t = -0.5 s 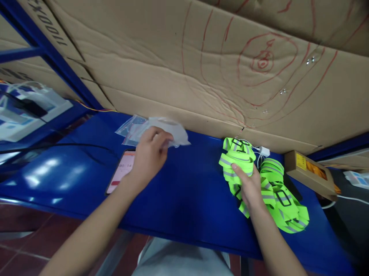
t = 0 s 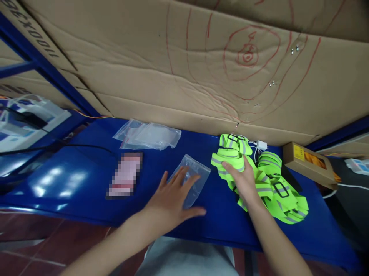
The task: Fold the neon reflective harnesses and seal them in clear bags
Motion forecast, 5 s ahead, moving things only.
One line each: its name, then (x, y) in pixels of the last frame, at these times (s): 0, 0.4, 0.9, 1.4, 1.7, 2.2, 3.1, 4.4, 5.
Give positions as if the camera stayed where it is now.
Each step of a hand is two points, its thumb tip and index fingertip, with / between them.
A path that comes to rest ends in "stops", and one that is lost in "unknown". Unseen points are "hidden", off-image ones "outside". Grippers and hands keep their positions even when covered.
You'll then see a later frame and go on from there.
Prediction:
neon reflective harness: (228, 163) (227, 162) (228, 162) (219, 172) (213, 178) (212, 181) (207, 177) (202, 171) (203, 172)
clear zip bag: (189, 178) (187, 176) (187, 184) (183, 170) (180, 171) (180, 174) (178, 176) (186, 171) (186, 173)
left hand: (197, 209)/(197, 176) (207, 192)/(210, 158) (207, 222)/(221, 174) (208, 191)/(209, 163) (206, 197)/(214, 162) (207, 197)/(217, 166) (209, 192)/(219, 165) (202, 192)/(206, 151) (205, 183)/(215, 158)

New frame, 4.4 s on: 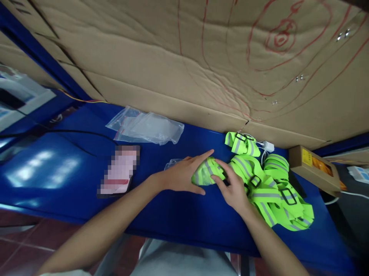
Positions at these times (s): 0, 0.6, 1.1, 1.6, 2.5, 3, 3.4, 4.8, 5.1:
neon reflective harness: (207, 172) (208, 173) (184, 181) (187, 193) (196, 180) (196, 180) (199, 181) (206, 190) (208, 193)
clear zip bag: (189, 171) (189, 173) (187, 183) (193, 189) (198, 177) (198, 177) (201, 177) (208, 185) (210, 188)
left hand: (206, 196)/(212, 151) (208, 185)/(222, 159) (217, 196)/(240, 166) (211, 197)/(219, 174) (202, 156)/(205, 163) (197, 153)/(200, 160) (199, 153)/(202, 160) (204, 165)/(211, 172) (213, 181)/(215, 173)
right hand: (213, 176)/(215, 161) (215, 171)/(215, 169) (218, 172)/(206, 170) (210, 190)/(204, 184) (222, 168)/(220, 175) (221, 174)/(221, 177) (223, 173)/(224, 177) (220, 183)/(222, 182) (221, 184)/(221, 183)

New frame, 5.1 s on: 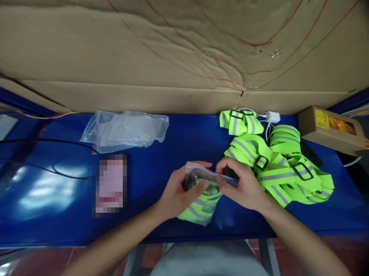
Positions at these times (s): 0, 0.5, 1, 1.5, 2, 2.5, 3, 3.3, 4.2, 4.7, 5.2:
neon reflective harness: (201, 202) (201, 207) (202, 215) (202, 221) (185, 166) (182, 143) (180, 131) stops
clear zip bag: (202, 194) (203, 200) (205, 208) (207, 216) (186, 159) (183, 139) (181, 129) stops
neon reflective harness: (241, 122) (241, 122) (241, 122) (241, 122) (241, 122) (241, 122) (247, 124) (247, 121) (206, 175) (206, 192) (210, 198)
left hand: (209, 180)/(210, 168) (215, 190)/(211, 156) (218, 200)/(212, 157) (222, 206)/(217, 160) (196, 157)/(189, 122) (200, 161)/(202, 149) (235, 141)/(254, 122) (235, 133)/(254, 119) (192, 157)/(196, 142) (208, 199)/(215, 150) (219, 187)/(217, 171)
right hand: (220, 178)/(220, 179) (217, 179)/(219, 181) (214, 181)/(216, 183) (209, 181)/(210, 186) (222, 159)/(218, 157) (204, 181)/(204, 181) (203, 184)/(199, 183) (204, 185)/(200, 182) (233, 160)/(244, 139) (218, 165)/(215, 159) (219, 157)/(207, 159)

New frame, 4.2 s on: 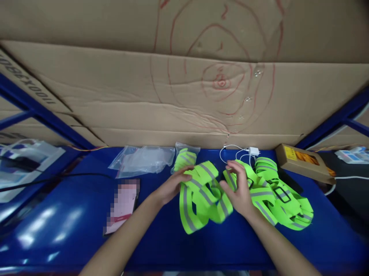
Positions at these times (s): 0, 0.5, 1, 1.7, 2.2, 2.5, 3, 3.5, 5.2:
neon reflective harness: (203, 195) (203, 207) (206, 213) (205, 209) (208, 215) (205, 208) (207, 208) (208, 212) hidden
left hand: (193, 178)/(196, 169) (203, 205)/(210, 174) (212, 202)/(211, 190) (201, 179)/(210, 180) (207, 204)/(212, 189) (202, 181)/(200, 181) (199, 176)/(200, 172) (204, 194)/(206, 186) unknown
right hand: (221, 180)/(227, 165) (211, 184)/(209, 181) (212, 179)/(204, 183) (210, 189)/(206, 178) (216, 174)/(208, 182) (215, 188)/(212, 167) (209, 193)/(207, 177) (214, 194)/(206, 178) unknown

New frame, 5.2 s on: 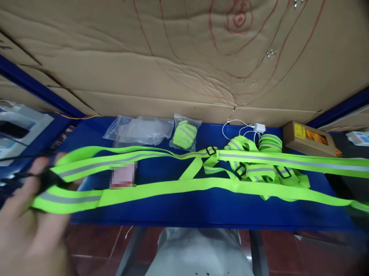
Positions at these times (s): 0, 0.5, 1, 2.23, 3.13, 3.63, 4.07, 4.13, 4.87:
neon reflective harness: hidden (216, 174) (202, 170) (209, 177) (209, 206) (211, 205) (208, 206) (209, 202) (209, 189)

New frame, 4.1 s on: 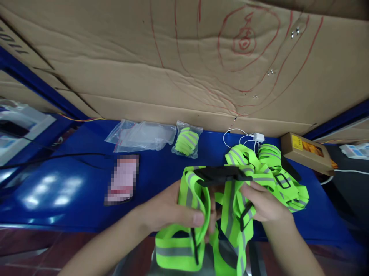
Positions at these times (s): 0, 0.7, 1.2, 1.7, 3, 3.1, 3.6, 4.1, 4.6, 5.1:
neon reflective harness: (213, 211) (213, 197) (203, 183) (188, 177) (190, 193) (195, 196) (197, 190) (198, 191) (204, 195) (208, 192)
left hand: (209, 231)/(212, 220) (227, 202)/(223, 184) (207, 151)/(212, 150) (176, 124)/(185, 120) (193, 152)/(193, 149) (205, 167)/(204, 160) (209, 179)/(214, 163) (203, 160)/(217, 168) (214, 179)/(220, 173) (211, 179)/(229, 185)
right hand: (233, 187)/(216, 185) (218, 183)/(206, 168) (219, 200)/(197, 187) (208, 194)/(190, 207) (247, 202)/(237, 188) (240, 187)/(240, 163) (201, 168)/(199, 159) (217, 165)/(196, 153) (212, 174)/(207, 159) (230, 169)/(210, 166)

